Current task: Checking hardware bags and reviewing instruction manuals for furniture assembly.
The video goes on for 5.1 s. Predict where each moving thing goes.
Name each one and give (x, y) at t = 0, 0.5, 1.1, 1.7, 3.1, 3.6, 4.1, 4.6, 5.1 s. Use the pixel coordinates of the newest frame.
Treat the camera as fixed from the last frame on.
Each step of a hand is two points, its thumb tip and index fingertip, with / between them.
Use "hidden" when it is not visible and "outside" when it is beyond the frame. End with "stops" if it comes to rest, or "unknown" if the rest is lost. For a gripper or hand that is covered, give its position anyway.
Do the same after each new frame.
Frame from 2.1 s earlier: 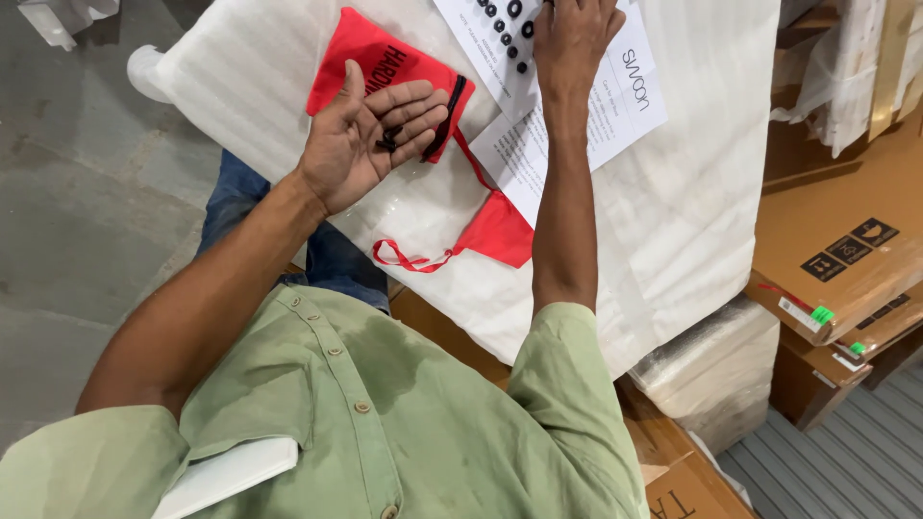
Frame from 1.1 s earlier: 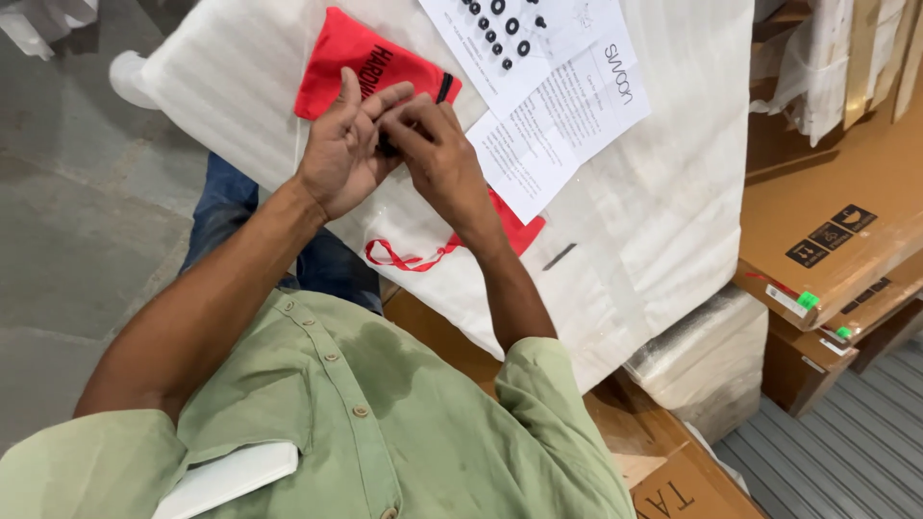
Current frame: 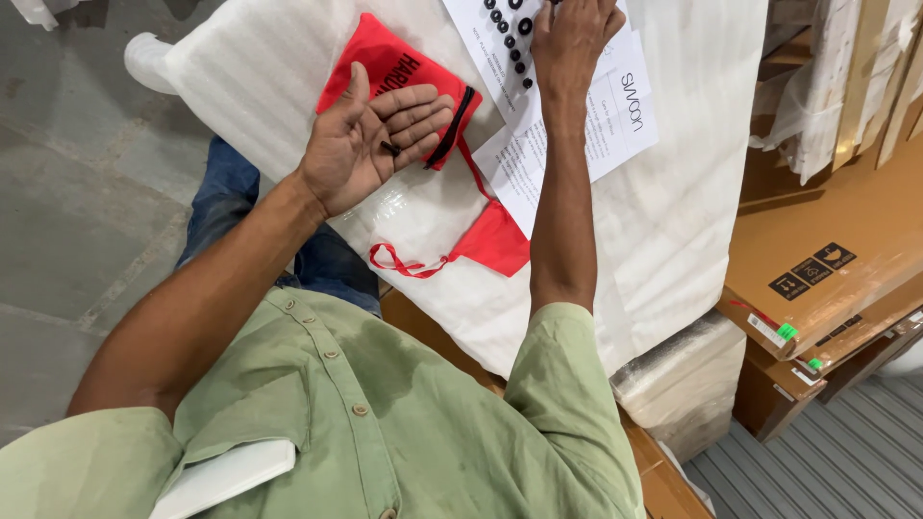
red HARDWARE zip pouch: (395, 78) (395, 78) (395, 78) (395, 78) (395, 78) (395, 78) (395, 78) outside outside
short black bolt: (391, 148) (413, 133) (388, 140) hidden hidden hidden hidden hidden hidden
left hand: (347, 66)/(434, 91) (342, 55)/(442, 71) (335, 52)/(419, 53) (328, 47)/(413, 49) unknown
right hand: (545, 2)/outside (421, 142)/(416, 115) (398, 149)/(396, 131) (423, 122)/(423, 102) (453, 127)/(474, 108) (458, 111)/(467, 101) (455, 117)/(464, 106) (440, 96)/(448, 81) (385, 44)/(410, 49)

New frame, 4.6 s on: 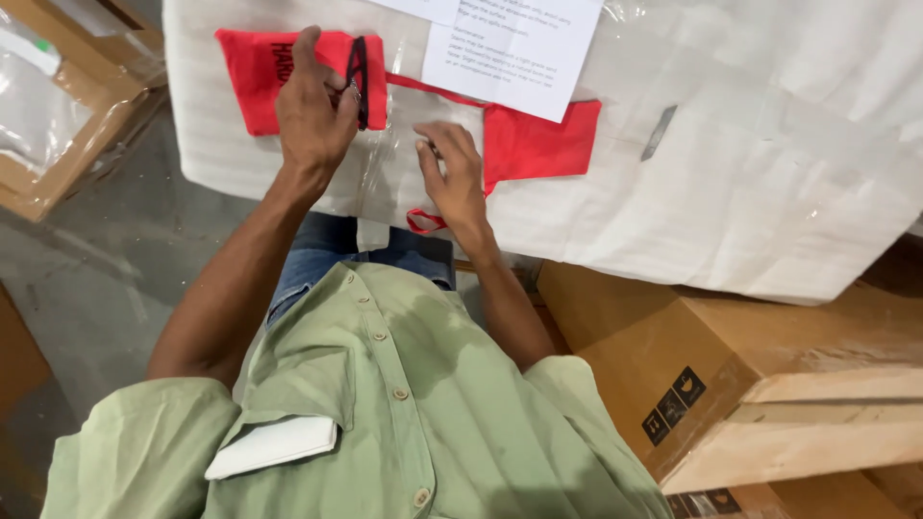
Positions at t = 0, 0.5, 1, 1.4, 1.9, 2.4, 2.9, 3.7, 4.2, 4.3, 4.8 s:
red HARDWARE zip pouch: (296, 79) (323, 90) (323, 95) (398, 101) (401, 112) (355, 133) (326, 119) (333, 104) (338, 114) (338, 116) (316, 107)
small silver wrench: hidden hidden hidden hidden hidden hidden hidden (493, 26) outside outside hidden
left hand: (346, 91)/(310, 27) (347, 107)/(337, 72) (378, 134)/(353, 79) (460, 145)/(447, 114) (465, 143)/(456, 141) (408, 160)/(408, 162) (404, 152)/(391, 148) (392, 147)/(390, 137) (400, 155)/(392, 144) (399, 157)/(392, 146) (397, 121)/(359, 118)
right hand: (416, 144)/(414, 126) (365, 125)/(388, 110) (386, 109)/(393, 103) (461, 74)/(466, 80) (461, 102)/(480, 91) (410, 118)/(406, 107) (403, 147)/(401, 121) (545, 48)/(536, 49) outside outside (459, 18)/(460, 13)

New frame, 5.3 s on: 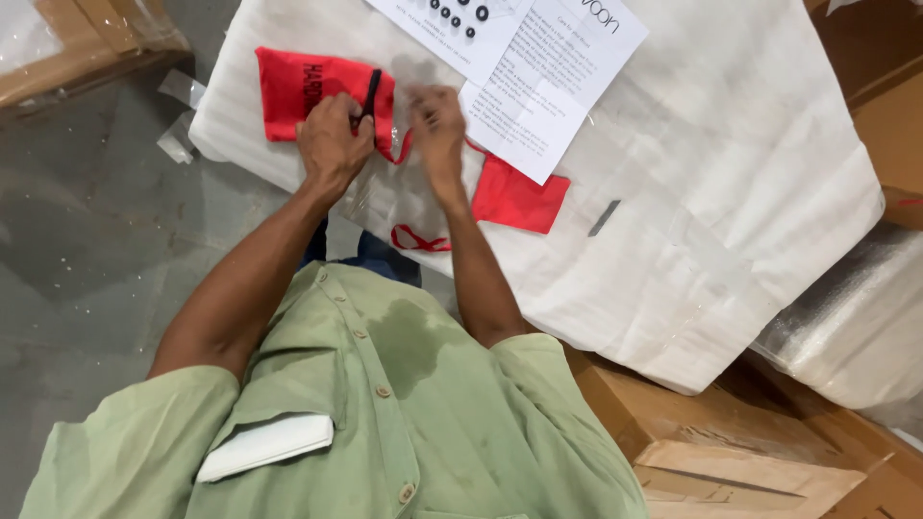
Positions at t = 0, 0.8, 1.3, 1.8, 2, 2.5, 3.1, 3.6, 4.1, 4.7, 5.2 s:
red HARDWARE zip pouch: (323, 95) (333, 101) (331, 98) (332, 97) (331, 87) (318, 107) (382, 141) (390, 135) (405, 184) (390, 183) (410, 201)
left hand: (368, 120)/(356, 115) (374, 127)/(363, 124) (372, 124)/(362, 122) (373, 121)/(363, 122) (373, 114)/(360, 119) (366, 138)/(353, 137) (342, 116)/(375, 115) (379, 137)/(399, 116) (379, 155)/(405, 140) (370, 175)/(389, 166) (384, 187)/(387, 170)
right hand: (412, 103)/(411, 85) outside outside unknown

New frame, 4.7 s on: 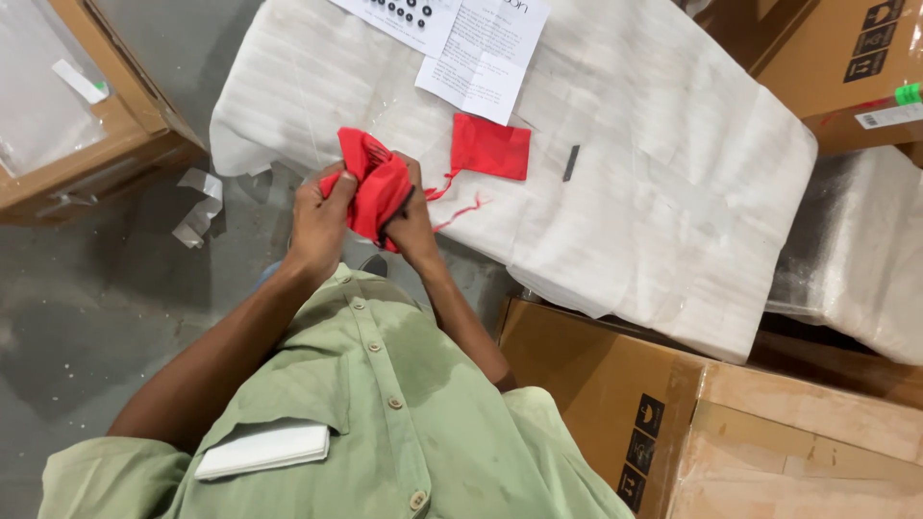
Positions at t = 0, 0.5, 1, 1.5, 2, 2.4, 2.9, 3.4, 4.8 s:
red HARDWARE zip pouch: (371, 185) (391, 200) (392, 201) (384, 208) (414, 225) (340, 200) (258, 234) (281, 353) (179, 276)
black Allen key: hidden hidden hidden hidden hidden (462, 232) (486, 41) outside (449, 145)
left hand: (350, 174)/(366, 169) (364, 180)/(364, 168) (363, 188)/(363, 170) (362, 178)/(359, 173) (379, 195)/(387, 189) (265, 158)/(280, 154) (172, 161)/(214, 169) (228, 341)/(235, 349) (229, 299)/(218, 289)
right hand: (375, 205)/(393, 158) (401, 217)/(401, 189) (389, 220)/(398, 189) (382, 230)/(388, 197) (421, 230)/(421, 219) (459, 240)/(454, 235) (491, 46)/(496, 42) (446, 16)/(448, 6) (296, 282)/(297, 242)

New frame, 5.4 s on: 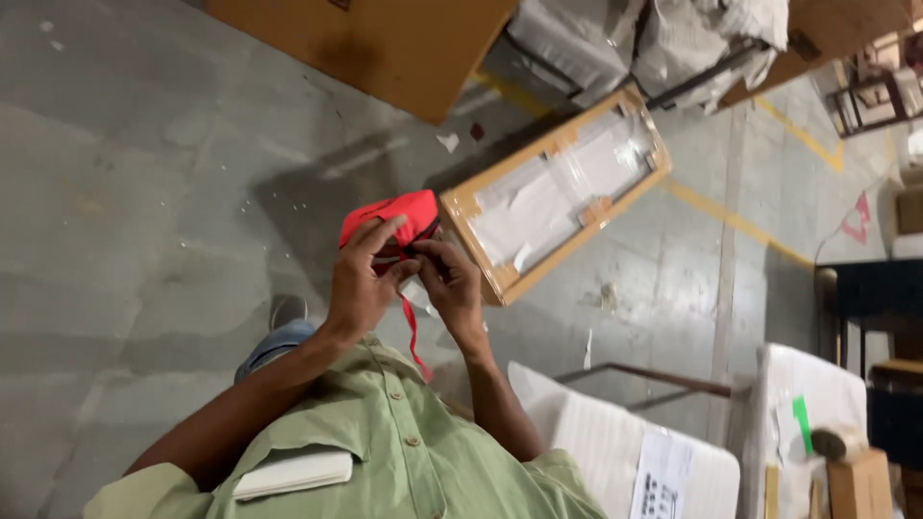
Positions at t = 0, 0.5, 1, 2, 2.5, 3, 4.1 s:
red HARDWARE zip pouch: (389, 223) (408, 187) (481, 192) outside outside outside hidden
left hand: (416, 259)/(403, 216) (413, 221)/(419, 173) (479, 171)/(494, 144) outside unknown
right hand: (424, 256)/(422, 244) (463, 198)/(472, 167) (495, 202)/(491, 178) unknown

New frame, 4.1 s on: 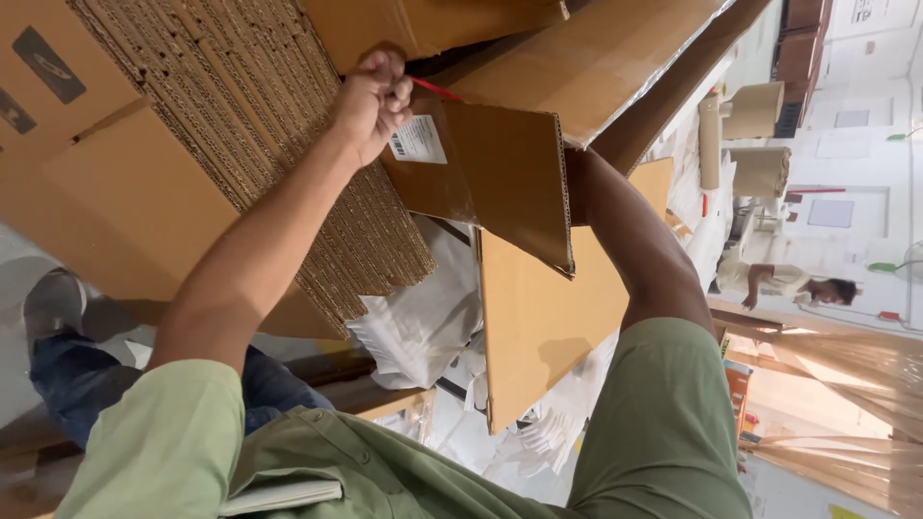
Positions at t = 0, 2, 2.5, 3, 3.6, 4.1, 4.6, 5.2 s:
right hand: (514, 64)/(521, 60) (612, 72)/(605, 74) (406, 82)/(408, 57) (300, 394)/(318, 346) (307, 495)/(317, 452) (281, 517)/(315, 509) outside outside

